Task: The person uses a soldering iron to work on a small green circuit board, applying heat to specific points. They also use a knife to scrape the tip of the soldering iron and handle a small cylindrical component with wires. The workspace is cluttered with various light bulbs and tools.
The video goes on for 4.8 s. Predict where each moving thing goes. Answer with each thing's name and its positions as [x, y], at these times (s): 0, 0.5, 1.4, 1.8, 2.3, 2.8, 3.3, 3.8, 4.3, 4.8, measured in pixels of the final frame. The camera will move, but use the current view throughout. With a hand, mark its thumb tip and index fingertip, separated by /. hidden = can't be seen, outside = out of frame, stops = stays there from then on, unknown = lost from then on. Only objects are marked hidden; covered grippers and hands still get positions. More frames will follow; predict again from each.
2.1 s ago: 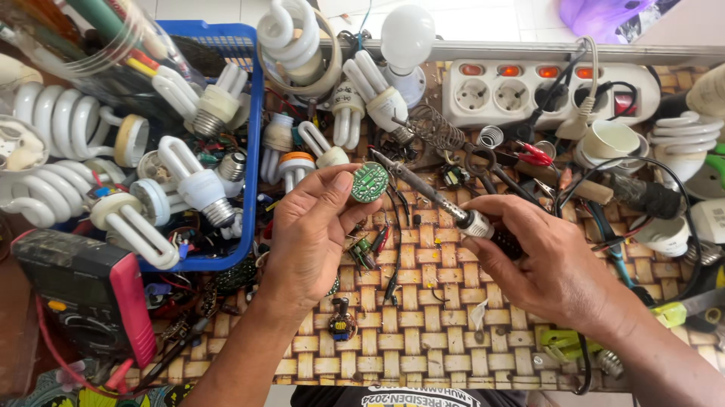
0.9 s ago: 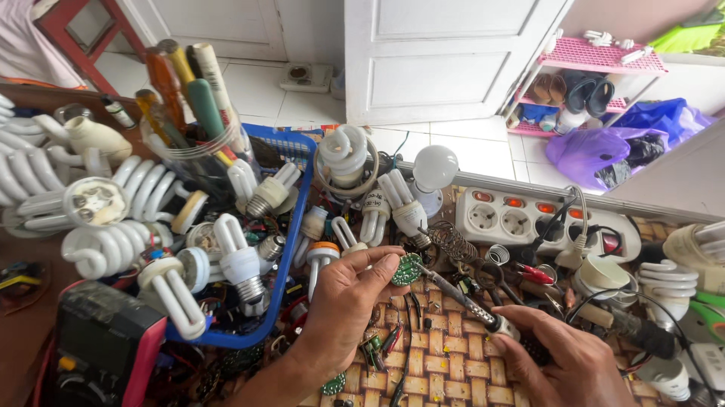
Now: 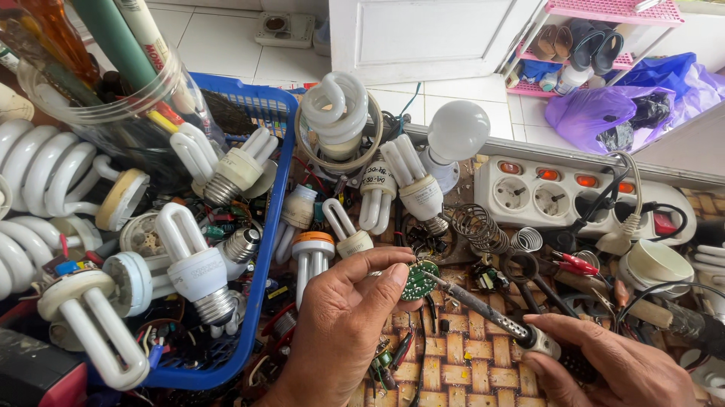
small round green circuit board: [419, 280] [419, 282] [425, 293] [427, 295] [429, 298] [438, 300] [445, 294] [438, 306] [432, 307] [431, 307]
soldering iron: [539, 341] [536, 340] [544, 339] [549, 338] [551, 332] [558, 329] stops
left hand: [402, 270]/[417, 260] [403, 272]/[416, 259] [407, 280]/[416, 275] [407, 287]/[416, 277] [410, 293]/[418, 282] [422, 307]/[423, 286] [432, 318]/[428, 288] [419, 306]/[421, 289] [416, 305]/[419, 292] [413, 304]/[412, 289]
right hand: [530, 350]/[535, 311] [527, 345]/[534, 312] [529, 354]/[540, 311] [534, 357]/[541, 312] [538, 356]/[544, 313] [541, 350]/[555, 309] [545, 347]/[556, 307] [542, 349]/[548, 305] stops

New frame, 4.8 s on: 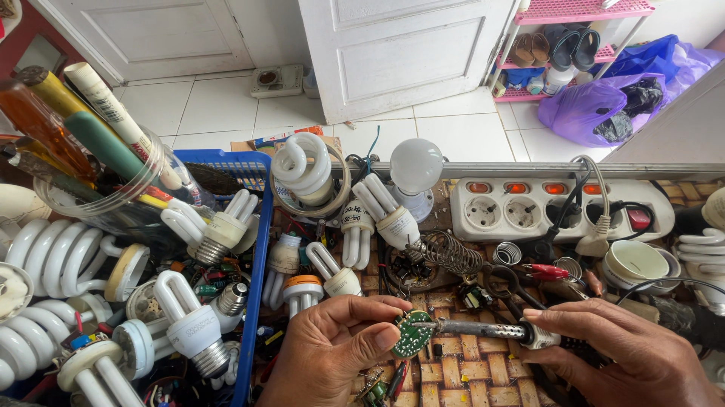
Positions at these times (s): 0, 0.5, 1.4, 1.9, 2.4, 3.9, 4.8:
left hand: [393, 333]/[394, 319] [392, 331]/[395, 306] [378, 314]/[393, 308] [378, 318]/[390, 310] [381, 316]/[394, 312] [382, 317]/[399, 303] [388, 323]/[406, 315]

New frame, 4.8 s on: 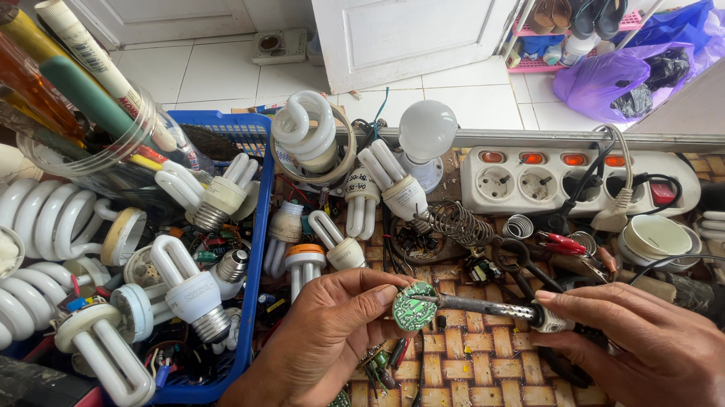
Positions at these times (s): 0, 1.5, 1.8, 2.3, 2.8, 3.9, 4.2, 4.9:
small round green circuit board: [415, 306] [414, 308] [414, 310] [415, 311] [408, 306] [400, 293] stops
left hand: [393, 292]/[411, 285] [393, 298]/[408, 289] [391, 301]/[400, 297] [387, 300]/[397, 299] [390, 296]/[397, 291] [379, 281]/[387, 274] [377, 281]/[384, 272] [380, 283]/[389, 276]

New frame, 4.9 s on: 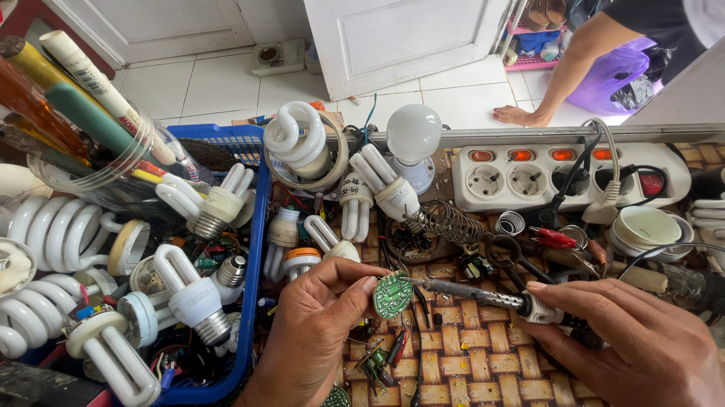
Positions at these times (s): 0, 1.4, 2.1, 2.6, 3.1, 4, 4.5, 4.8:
small round green circuit board: [393, 295] [395, 298] [394, 298] [394, 297] [388, 291] [380, 288] [392, 300] [408, 307]
soldering iron: [540, 309] [532, 315] [532, 313] [531, 312] [529, 312] [541, 317] [524, 343] [518, 338]
left hand: [374, 282]/[383, 275] [376, 284]/[381, 279] [375, 283]/[381, 280] [374, 281]/[380, 279] [373, 287]/[381, 276] [362, 276]/[370, 268] [380, 291]/[389, 286] [392, 301]/[402, 295]
right hand: [526, 321]/[534, 290] [516, 330]/[521, 291] [517, 331]/[523, 293] [519, 333]/[523, 291] [519, 330]/[525, 292] [526, 341]/[534, 303] [510, 364]/[522, 326] [497, 351]/[514, 324]

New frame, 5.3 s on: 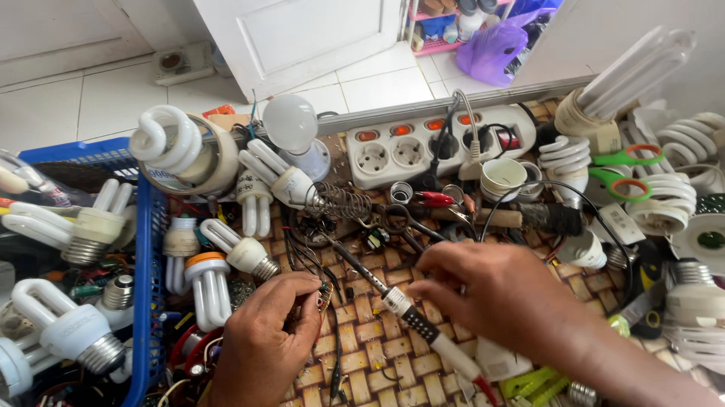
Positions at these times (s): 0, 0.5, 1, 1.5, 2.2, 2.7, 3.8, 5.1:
small round green circuit board: [324, 296] [325, 299] [305, 338] hidden hidden hidden hidden hidden
knife with wooden handle: [485, 216] [485, 216] [485, 216] [485, 216] [485, 216] [493, 217] [613, 183] [399, 265]
white plastic bulb base: [501, 360] [482, 342] [476, 328] [429, 389] hidden hidden hidden hidden
small cylindrical component with wires: hidden hidden hidden [354, 308] [348, 300] [350, 303] [349, 274] [350, 279]
left hand: [315, 294]/[317, 285] [314, 298]/[318, 287] [328, 304]/[331, 297] [351, 316]/[357, 308] [341, 305]/[349, 295] [345, 313]/[350, 302] [347, 283]/[354, 266] [351, 286]/[358, 273]
right hand: [410, 294]/[422, 270] [470, 374]/[458, 338] [462, 335]/[455, 331] [403, 352]/[399, 345] outside/[361, 385] [488, 232]/[496, 204] [624, 197]/[631, 172] [389, 283]/[386, 258]

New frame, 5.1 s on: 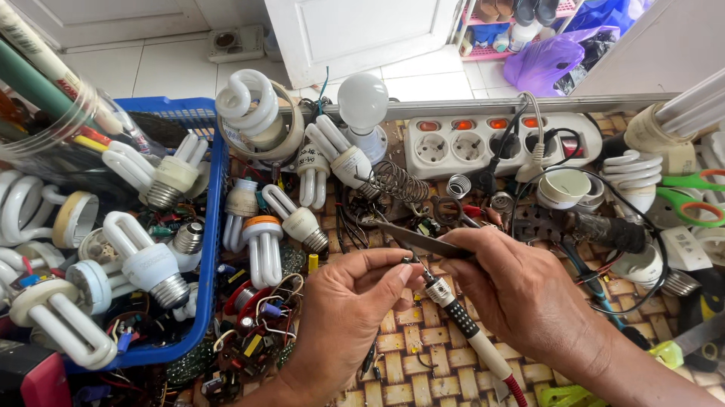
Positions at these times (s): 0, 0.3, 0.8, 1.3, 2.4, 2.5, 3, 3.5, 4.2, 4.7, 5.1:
knife with wooden handle: [464, 253] [435, 272] [432, 281] hidden [478, 276] [459, 280] [436, 295] [432, 290] [431, 277] [442, 286] [436, 293]
small cylindrical component with wires: [408, 261] [411, 271] hidden hidden [427, 297] hidden hidden hidden hidden hidden hidden
left hand: [410, 268]/[415, 257] [411, 280]/[417, 267] [420, 294]/[419, 281] [449, 331]/[451, 319] [433, 309]/[443, 299] [423, 303]/[431, 290] [423, 306]/[420, 289] [417, 297]/[419, 279] [422, 296]/[426, 284] [413, 289]/[413, 276] [423, 306]/[426, 292]
right hand: [451, 269]/[450, 245] [438, 284]/[423, 256] [446, 294]/[415, 261] [513, 225]/[500, 194] [465, 288]/[441, 265] [468, 291]/[446, 257] [444, 311]/[419, 262] [441, 305]/[419, 258] [442, 297]/[421, 251] [444, 296]/[425, 254] [452, 302]/[423, 255]

